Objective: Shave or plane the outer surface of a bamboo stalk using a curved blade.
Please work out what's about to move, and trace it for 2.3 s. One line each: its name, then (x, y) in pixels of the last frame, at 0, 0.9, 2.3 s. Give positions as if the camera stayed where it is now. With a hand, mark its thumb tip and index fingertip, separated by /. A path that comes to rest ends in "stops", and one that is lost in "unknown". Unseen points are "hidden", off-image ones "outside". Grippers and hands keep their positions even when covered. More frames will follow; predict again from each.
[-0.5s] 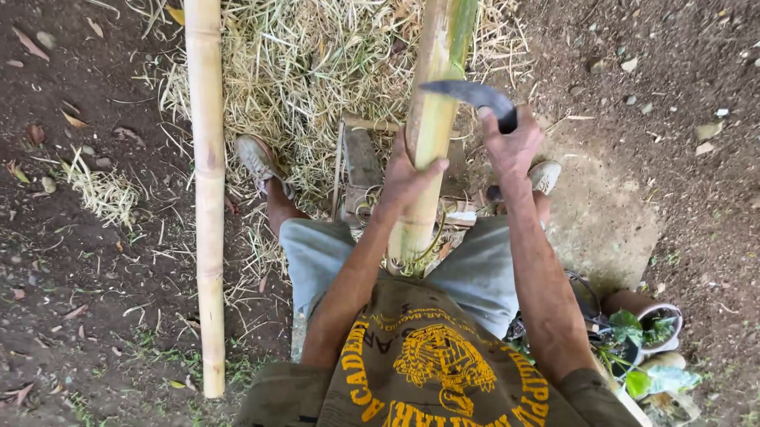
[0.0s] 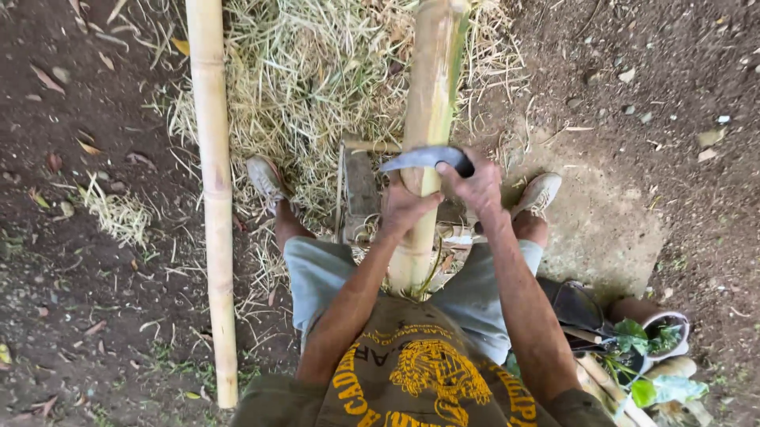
curved blade with dark handle: (437, 155) (468, 115) (436, 161)
left hand: (442, 193)/(410, 155) (389, 73)/(393, 63) (393, 173)/(393, 175)
right hand: (439, 166)/(456, 144) (471, 123)/(487, 140) (434, 162)/(449, 143)

